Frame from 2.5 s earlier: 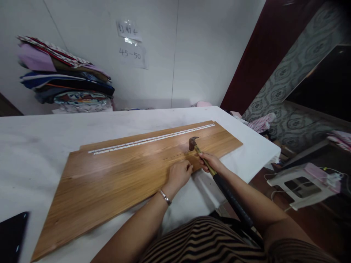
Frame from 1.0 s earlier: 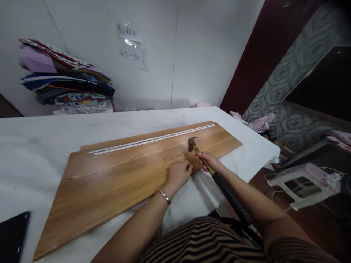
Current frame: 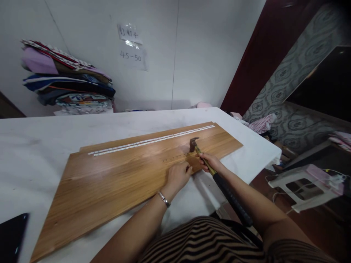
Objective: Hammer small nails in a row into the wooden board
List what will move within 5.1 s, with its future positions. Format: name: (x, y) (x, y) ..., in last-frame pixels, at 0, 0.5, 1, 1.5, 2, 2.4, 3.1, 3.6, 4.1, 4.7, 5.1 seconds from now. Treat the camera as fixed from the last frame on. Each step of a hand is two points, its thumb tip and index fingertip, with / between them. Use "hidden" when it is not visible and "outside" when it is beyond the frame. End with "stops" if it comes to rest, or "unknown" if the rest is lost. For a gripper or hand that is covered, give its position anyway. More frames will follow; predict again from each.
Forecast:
claw hammer with yellow and black handle: (213, 172) (213, 172) (215, 172) (217, 171) (217, 172) (217, 172) (219, 168) stops
right hand: (198, 154)/(197, 156) (199, 154)/(196, 156) (201, 153)/(198, 155) (203, 152)/(200, 154) (202, 154)/(201, 157) (202, 154)/(200, 158) (204, 154)/(203, 157) (205, 153)/(206, 158) (205, 153)/(206, 157) (203, 153)/(204, 157) (202, 154)/(203, 159)

